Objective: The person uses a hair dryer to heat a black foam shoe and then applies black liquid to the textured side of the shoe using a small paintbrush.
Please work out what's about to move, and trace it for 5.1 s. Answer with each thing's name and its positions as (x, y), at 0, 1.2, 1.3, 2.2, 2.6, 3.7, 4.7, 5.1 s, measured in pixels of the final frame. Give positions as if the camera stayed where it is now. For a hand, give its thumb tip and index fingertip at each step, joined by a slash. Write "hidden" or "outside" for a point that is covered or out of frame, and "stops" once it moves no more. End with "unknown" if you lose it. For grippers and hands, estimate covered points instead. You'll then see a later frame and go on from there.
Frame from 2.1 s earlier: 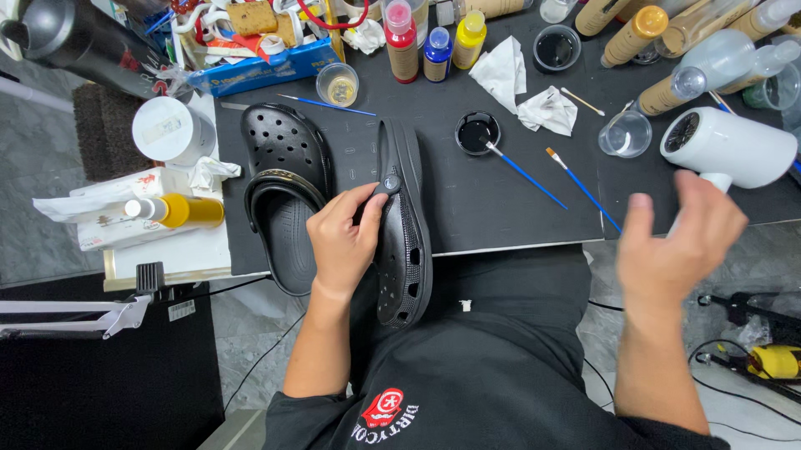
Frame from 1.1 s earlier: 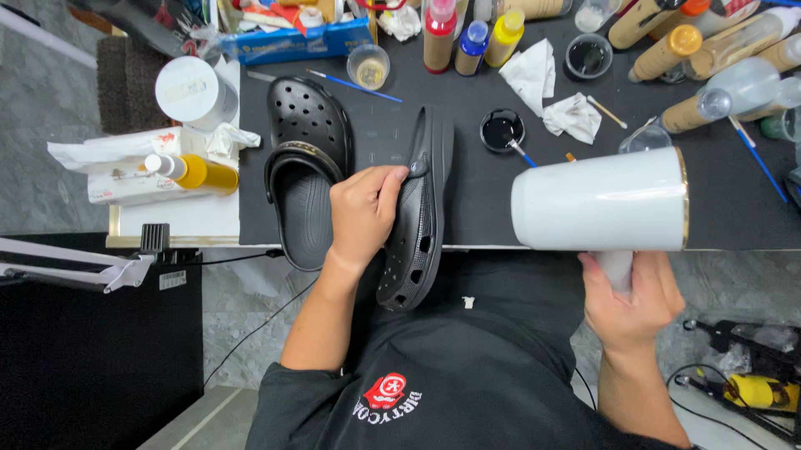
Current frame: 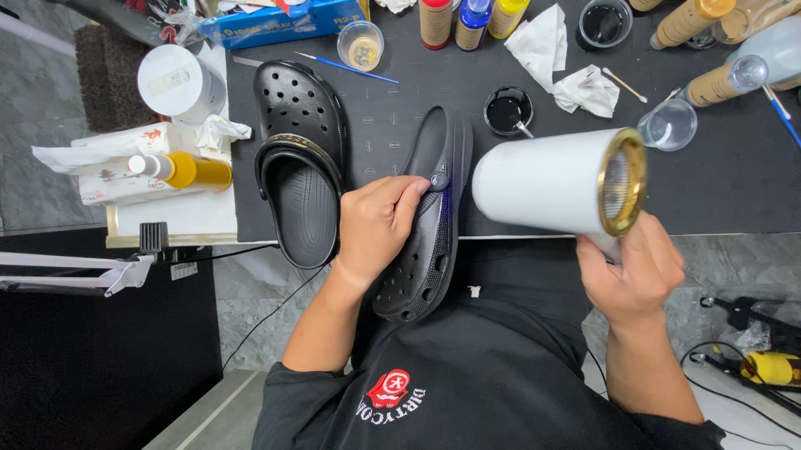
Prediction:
white and gold hair dryer: (566, 188) (549, 142) (558, 132) (553, 154) (533, 214) (563, 267) (564, 235) (525, 260)
left hand: (422, 181)/(422, 180) (428, 185)/(427, 182) (427, 185)/(426, 182) (431, 186)/(429, 182) (429, 185)/(426, 180) (429, 187)/(427, 182) (439, 195)/(430, 184) (439, 197)/(427, 183)
right hand: (586, 225)/(609, 203) (584, 198)/(611, 166) (588, 193)/(621, 161) (594, 207)/(612, 186) (584, 224)/(602, 201) (601, 250)/(626, 245) (600, 243)/(623, 239) (560, 252)/(587, 238)

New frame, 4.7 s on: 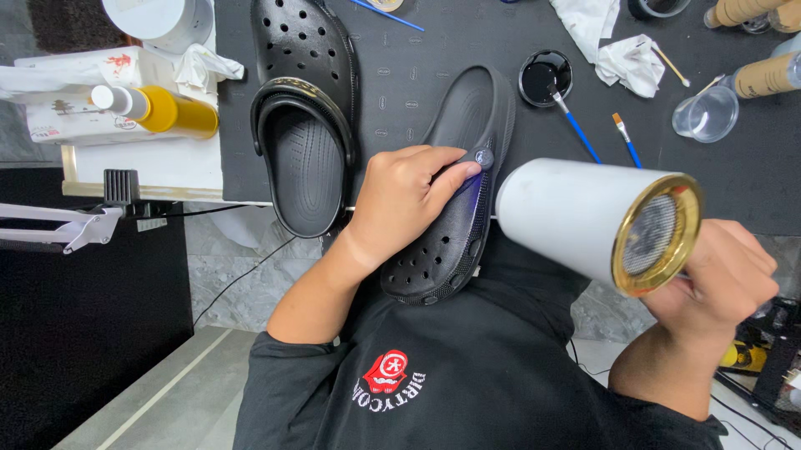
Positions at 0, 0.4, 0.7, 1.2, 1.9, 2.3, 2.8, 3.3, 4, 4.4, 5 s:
black foam clog with plain strap: (461, 190) (463, 190) (463, 182) (455, 188) (445, 193) (444, 193) (454, 189) (457, 184) (461, 188) (460, 189) (459, 181)
white and gold hair dryer: (601, 225) (558, 249) (574, 253) (565, 194) (537, 228) (530, 253) (585, 176) (593, 138) (568, 101) (570, 143) (593, 228)
left hand: (474, 168)/(463, 153) (473, 170)/(460, 152) (471, 174)/(454, 146) (464, 164)/(447, 138) (458, 168)/(449, 140) (459, 169)/(451, 140) (454, 173)/(446, 144) (440, 153)/(437, 149) (443, 157)/(440, 151) (448, 161)/(445, 147) (465, 174)/(458, 149)
right hand: (632, 236)/(660, 235) (592, 242)/(626, 231) (589, 258)/(639, 230) (608, 218)/(632, 200) (609, 228)/(608, 184) (610, 241)/(600, 200) (627, 185)/(659, 169) (579, 186)/(609, 163) (567, 159)/(605, 122) (590, 179)/(613, 153) (608, 221)/(638, 219)

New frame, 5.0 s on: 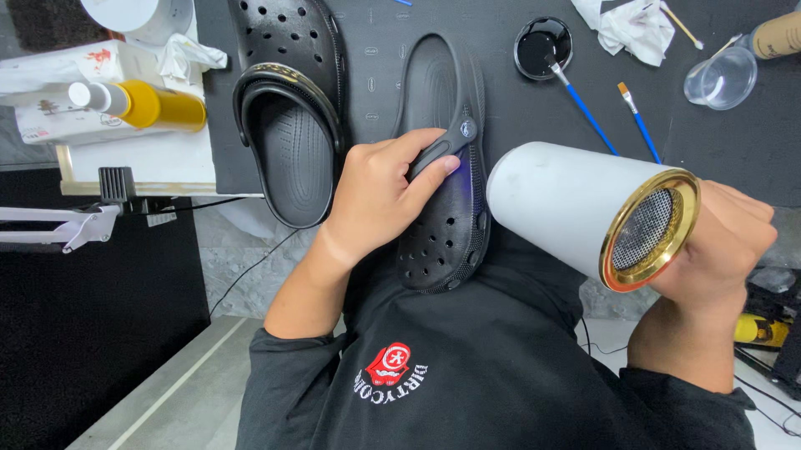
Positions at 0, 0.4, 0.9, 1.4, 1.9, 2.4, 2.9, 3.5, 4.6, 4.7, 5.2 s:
black foam clog with plain strap: (448, 169) (443, 165) (444, 167) (439, 166) (437, 160) (425, 159) (430, 166) (431, 178) (441, 180) stops
white and gold hair dryer: (592, 212) (565, 270) (560, 316) (586, 256) (598, 281) (592, 270) (602, 275) (559, 250) (541, 219) (565, 184) (565, 183)
left hand: (453, 162)/(446, 135) (452, 158)/(443, 137) (446, 161)/(429, 165) (428, 163)/(410, 169) (427, 194)/(409, 194) (435, 198)/(415, 196) (418, 196)/(402, 198) (433, 181)/(421, 177) (440, 151)/(430, 151) stops
right hand: (608, 205)/(640, 201) (596, 230)/(612, 205) (593, 279)/(599, 242) (624, 240)/(642, 233) (620, 232)/(632, 230) (618, 229)/(629, 225) (627, 223)/(636, 221) (605, 233)/(635, 222) (600, 221)/(619, 209) (605, 216)/(627, 208) (603, 210)/(627, 201)

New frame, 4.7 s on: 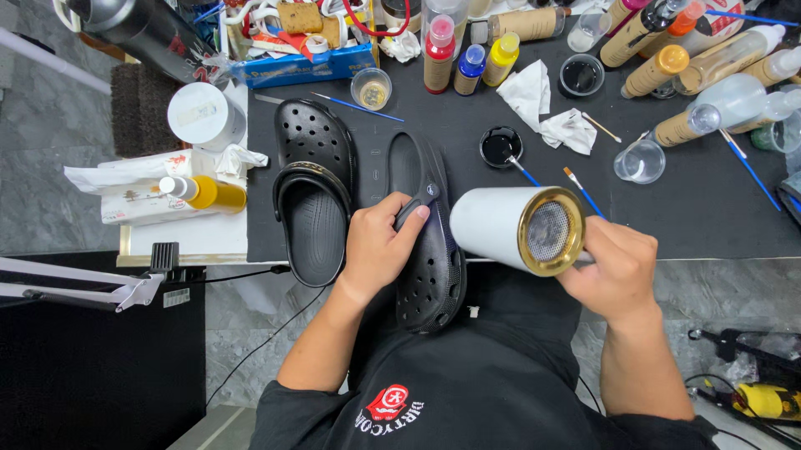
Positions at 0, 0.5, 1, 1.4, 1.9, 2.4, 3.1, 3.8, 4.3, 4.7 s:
black foam clog with plain strap: (427, 231) (428, 232) (424, 226) (422, 225) (421, 220) (418, 217) (418, 220) (424, 236) (418, 241) (418, 244)
white and gold hair dryer: (521, 230) (520, 229) (526, 223) (507, 229) (519, 285) (515, 353) (524, 318) (569, 247) (569, 282) (545, 321)
left hand: (424, 208)/(418, 211) (424, 211)/(417, 212) (420, 209)/(414, 206) (420, 210)/(414, 178) (414, 208)/(413, 186) (404, 234)/(397, 236) (401, 264)/(399, 254) (387, 254)/(392, 253) (385, 239)/(391, 247) (403, 228)/(404, 233)
right hand: (555, 253)/(567, 243) (553, 247)/(566, 238) (563, 232)/(573, 226) (538, 225)/(549, 215) (542, 262)/(562, 240) (539, 323)/(543, 288) (545, 287)/(551, 262) (566, 238)/(584, 214) (574, 260)/(581, 263) (550, 278)/(561, 273)

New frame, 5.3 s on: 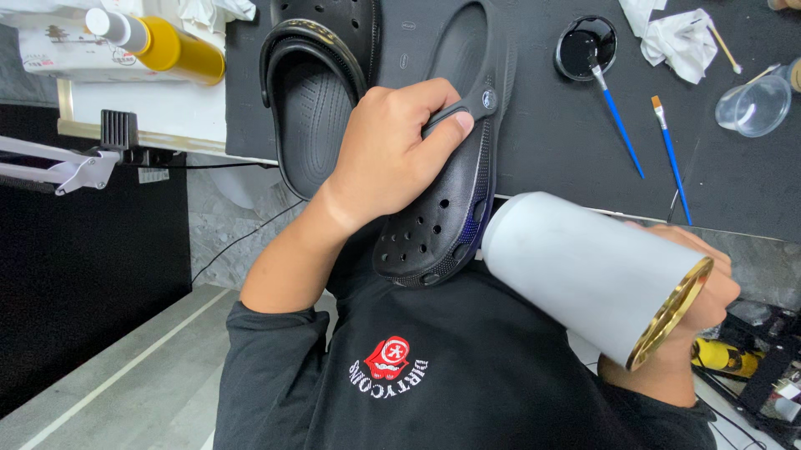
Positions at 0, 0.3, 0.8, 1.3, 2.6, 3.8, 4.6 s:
black foam clog with plain strap: (459, 150) (457, 142) (465, 139) (468, 142) (476, 144) (479, 157) (467, 144)
white and gold hair dryer: (596, 278) (590, 267) (558, 326) (553, 323) (590, 219) (606, 154) (598, 159)
left hand: (468, 117)/(454, 121) (471, 108)/(454, 110) (490, 118)/(466, 118) (486, 129)/(483, 122) (491, 120)/(463, 130) (480, 184)/(472, 156) (471, 155)/(456, 136)
right hand: (613, 234)/(625, 234) (610, 237)/(621, 230) (593, 282)/(608, 263) (595, 279)/(603, 261) (628, 219)/(653, 214) (609, 179)/(655, 156) (612, 190)/(676, 180)

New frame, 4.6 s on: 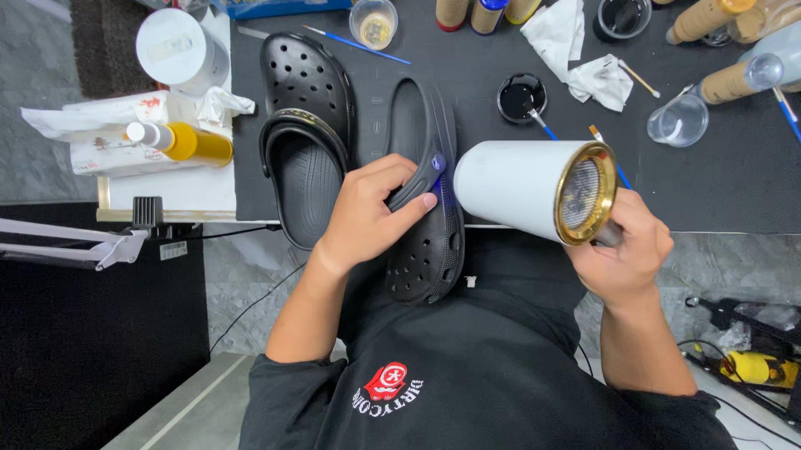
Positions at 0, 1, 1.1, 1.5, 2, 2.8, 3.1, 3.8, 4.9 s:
black foam clog with plain strap: (425, 193) (423, 189) (422, 190) (421, 188) (424, 188) (431, 192) (431, 186) (398, 150) (430, 183)
white and gold hair dryer: (538, 191) (518, 318) (516, 318) (514, 302) (549, 198) (551, 199) (550, 197) (503, 328) (582, 273)
left hand: (429, 201)/(416, 188) (432, 182)/(410, 186) (431, 181)/(407, 186) (420, 182)/(412, 159) (421, 214)/(419, 180) (417, 229)/(419, 200) (414, 217)/(417, 189) (378, 145)/(377, 118) (398, 205)/(406, 175)
right hand: (558, 215)/(600, 200) (541, 311)/(576, 296) (538, 316)/(573, 299) (537, 287)/(577, 277) (561, 221)/(613, 212) (560, 211)/(619, 204) (566, 216)/(614, 210) (542, 310)/(575, 308) (595, 252)/(619, 234)

